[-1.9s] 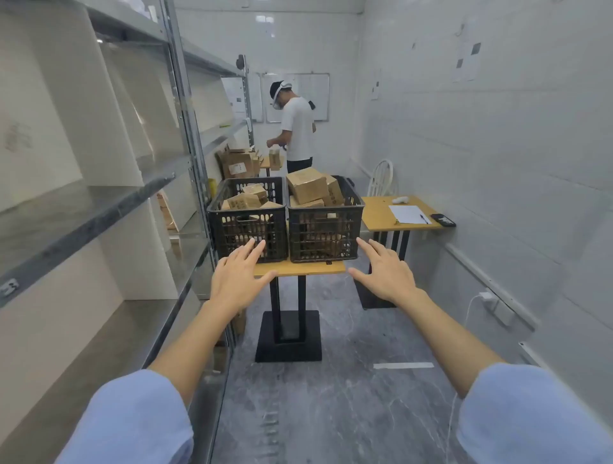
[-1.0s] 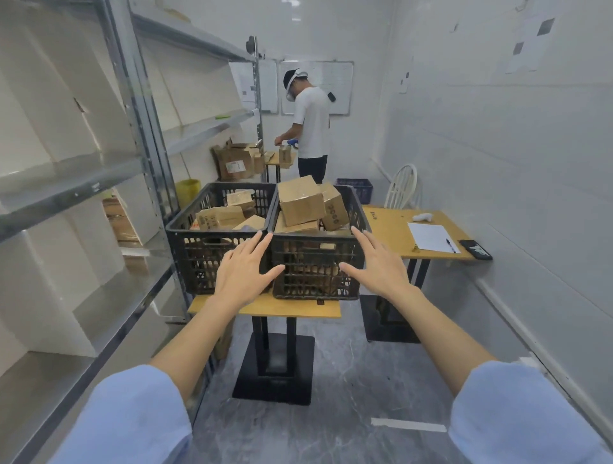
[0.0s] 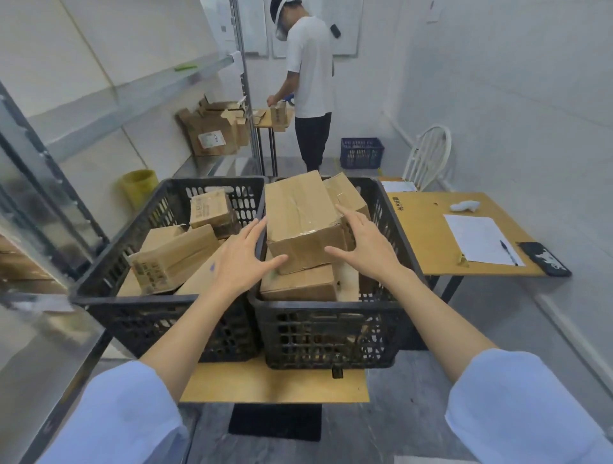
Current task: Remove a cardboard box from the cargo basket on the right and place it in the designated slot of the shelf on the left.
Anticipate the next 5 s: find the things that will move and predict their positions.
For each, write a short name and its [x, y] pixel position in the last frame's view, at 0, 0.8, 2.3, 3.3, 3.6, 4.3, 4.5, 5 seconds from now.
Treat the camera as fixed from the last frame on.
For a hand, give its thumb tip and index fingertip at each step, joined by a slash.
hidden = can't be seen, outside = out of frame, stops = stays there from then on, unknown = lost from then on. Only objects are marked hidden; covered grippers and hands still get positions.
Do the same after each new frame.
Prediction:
tall cardboard box with label marked 7786: [303, 220] [302, 217] outside hidden hidden hidden hidden hidden
left hand: [288, 251]/[264, 213] [292, 248]/[273, 216] outside unknown
right hand: [324, 247]/[337, 204] [317, 244]/[326, 209] outside/[62, 366] unknown

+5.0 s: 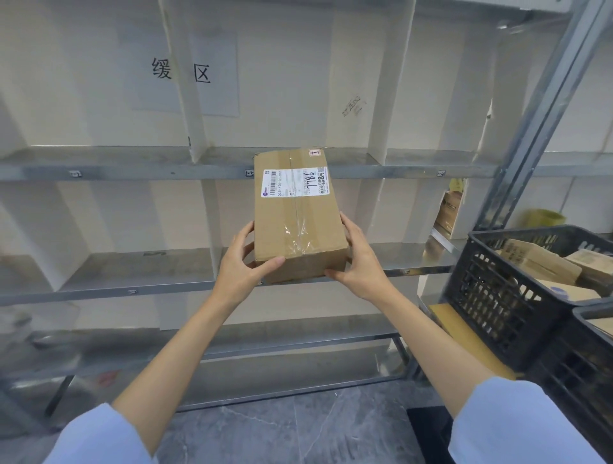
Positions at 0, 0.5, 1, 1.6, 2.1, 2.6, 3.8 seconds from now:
tall cardboard box with label marked 7786: [299, 214] [193, 186] [12, 198] outside outside outside outside
left hand: [286, 258]/[259, 219] [205, 261]/[159, 219] [22, 277]/outside outside outside outside outside
right hand: [319, 272]/[337, 214] [230, 228]/[243, 195] [70, 256]/[75, 210] outside outside outside outside

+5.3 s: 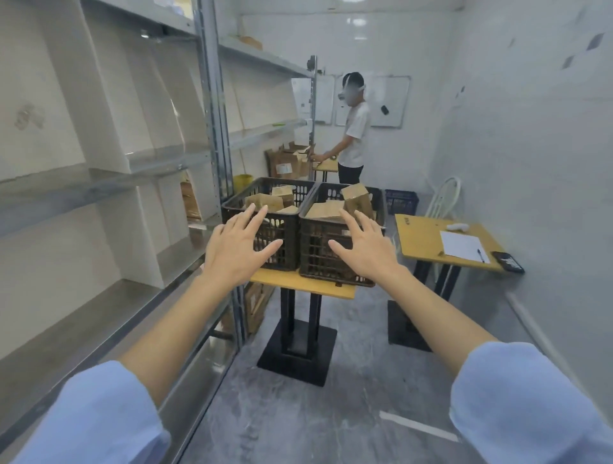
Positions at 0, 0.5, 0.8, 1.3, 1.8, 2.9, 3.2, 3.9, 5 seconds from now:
printed cardboard box with blue 1-2 sticker: [357, 200] [357, 200] [357, 200] [357, 200] [359, 198] [340, 169] [324, 165] [284, 162] [228, 181]
left hand: [280, 236]/[265, 202] [322, 190]/[315, 171] [339, 190]/[333, 175] [356, 196]/[347, 182] [358, 200]/[348, 192] [336, 182]/[326, 162] [319, 184]/[310, 161] [285, 186]/[271, 157] [234, 197]/[212, 176]
right hand: [330, 237]/[343, 208] [354, 196]/[365, 179] [366, 196]/[376, 180] [363, 197]/[369, 180] [361, 202]/[364, 188] [342, 187]/[352, 168] [326, 187]/[337, 162] [299, 175]/[301, 165] [259, 184]/[249, 164]

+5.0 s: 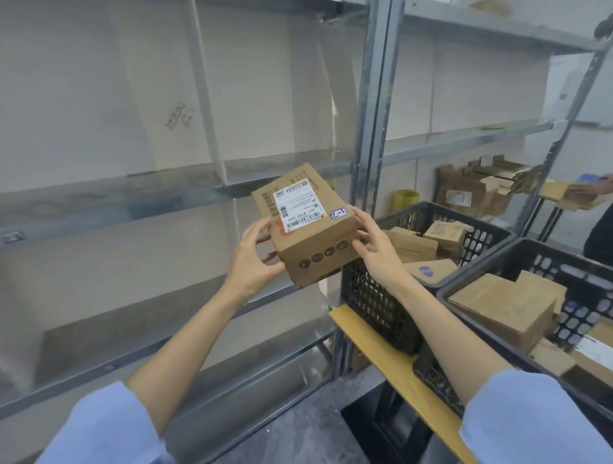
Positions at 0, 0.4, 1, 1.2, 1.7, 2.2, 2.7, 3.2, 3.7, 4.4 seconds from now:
printed cardboard box with blue 1-2 sticker: [306, 225] [255, 237] [177, 263] [147, 267] [44, 286] outside outside outside hidden outside
left hand: [294, 256]/[277, 216] [244, 278]/[217, 235] [181, 329]/[98, 252] [152, 339]/[59, 258] [24, 361]/outside outside outside unknown
right hand: [353, 241]/[345, 207] [288, 270]/[301, 223] [238, 286]/[239, 238] [213, 292]/[215, 239] [131, 276]/[142, 244] [47, 310]/[101, 268] outside outside outside outside

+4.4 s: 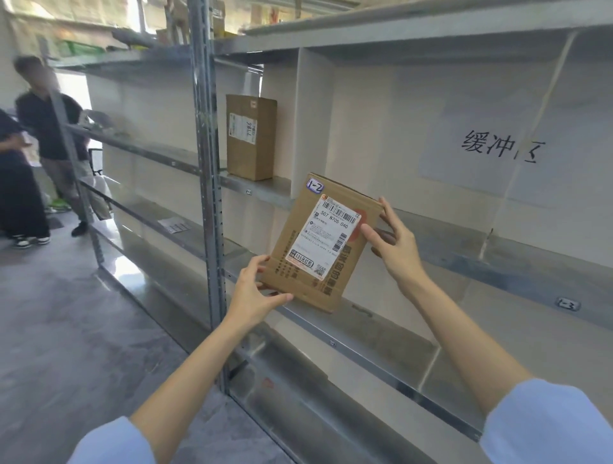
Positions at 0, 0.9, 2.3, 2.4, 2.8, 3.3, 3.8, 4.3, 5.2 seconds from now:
printed cardboard box with blue 1-2 sticker: [321, 242] [310, 187] [338, 162] stops
left hand: [292, 296]/[273, 255] [270, 225]/[263, 193] [275, 206]/[281, 189] [282, 210]/[289, 193] [366, 261]/[382, 235] outside unknown
right hand: [361, 226]/[380, 194] [291, 206]/[338, 173] [347, 184]/[373, 165] [355, 189]/[373, 172] [426, 262]/[457, 237] unknown

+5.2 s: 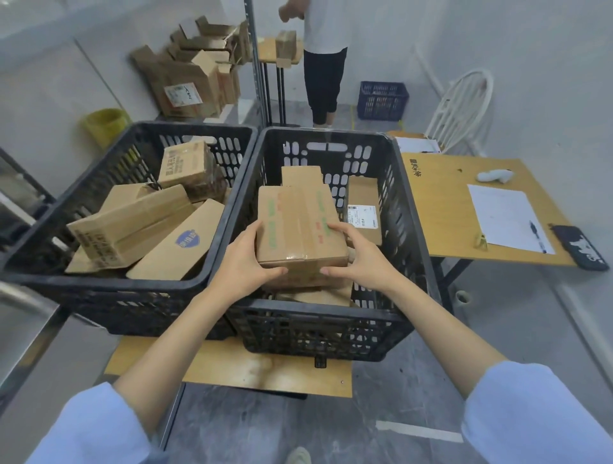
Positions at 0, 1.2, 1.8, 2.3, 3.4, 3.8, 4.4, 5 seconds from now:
flat cardboard box with green and red print: [300, 232] [244, 195] outside hidden hidden hidden hidden hidden
left hand: [288, 268]/[265, 217] [221, 277]/[151, 216] outside unknown
right hand: [320, 272]/[327, 226] [288, 229]/[308, 146] outside unknown

